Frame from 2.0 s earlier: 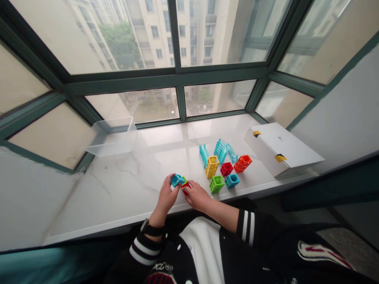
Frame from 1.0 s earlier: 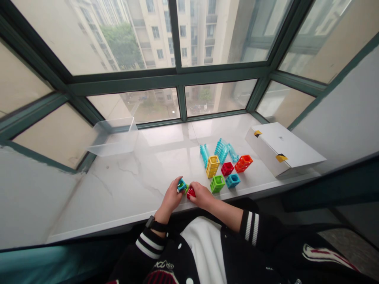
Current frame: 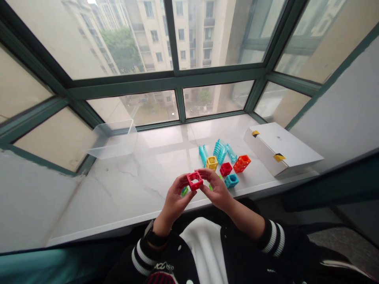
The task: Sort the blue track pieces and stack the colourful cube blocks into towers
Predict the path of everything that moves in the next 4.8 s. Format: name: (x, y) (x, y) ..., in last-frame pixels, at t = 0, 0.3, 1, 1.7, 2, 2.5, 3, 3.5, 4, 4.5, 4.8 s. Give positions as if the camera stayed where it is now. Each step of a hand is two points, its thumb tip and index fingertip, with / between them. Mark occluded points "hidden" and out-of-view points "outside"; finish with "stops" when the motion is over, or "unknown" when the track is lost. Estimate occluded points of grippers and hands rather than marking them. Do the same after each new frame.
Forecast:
red cube block: (195, 181) (200, 179) (239, 164) (228, 164) stops
left hand: (195, 190)/(190, 175) (198, 189)/(194, 175) (198, 184)/(198, 173) (177, 187)/(177, 180) (178, 188)/(178, 180) (179, 189)/(179, 181) (180, 190)/(180, 181) (181, 191)/(179, 181) (180, 193)/(180, 183) (181, 193)/(180, 183) (183, 195)/(183, 183)
right hand: (200, 186)/(200, 170) (198, 189)/(200, 167) (234, 170)/(239, 156) (226, 167)/(228, 156) (226, 169)/(228, 157) (226, 169)/(228, 157) (226, 169)/(228, 158) (225, 171)/(229, 156) (231, 167)/(236, 151) (199, 188)/(194, 174) (188, 193)/(179, 181)

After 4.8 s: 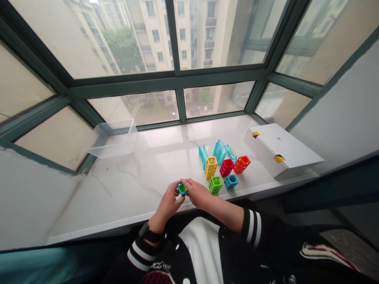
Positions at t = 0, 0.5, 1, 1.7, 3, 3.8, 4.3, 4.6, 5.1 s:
blue cube block: (182, 189) (189, 179) (211, 175) (240, 170) (234, 176) stops
right hand: (188, 193)/(179, 181) (193, 182)/(187, 172) unknown

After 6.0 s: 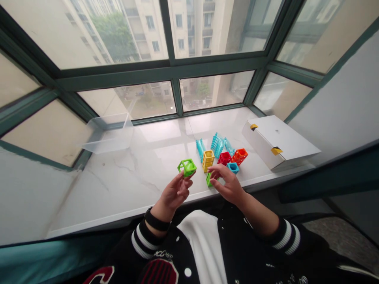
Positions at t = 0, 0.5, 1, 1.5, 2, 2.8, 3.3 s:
green cube block: (187, 168) (201, 174) (206, 169) (214, 167) (217, 168) (214, 172) (214, 172)
left hand: (184, 172)/(189, 172) (200, 182)/(196, 169) (205, 179)/(202, 167) (214, 174)/(210, 168) (213, 182)/(212, 169) (212, 180)/(212, 171) (211, 180)/(210, 171)
right hand: (212, 180)/(209, 170) (203, 179)/(201, 166) (209, 176)/(207, 165) (217, 176)/(215, 163) (220, 174)/(219, 164) (218, 177)/(216, 167) (218, 177)/(215, 166)

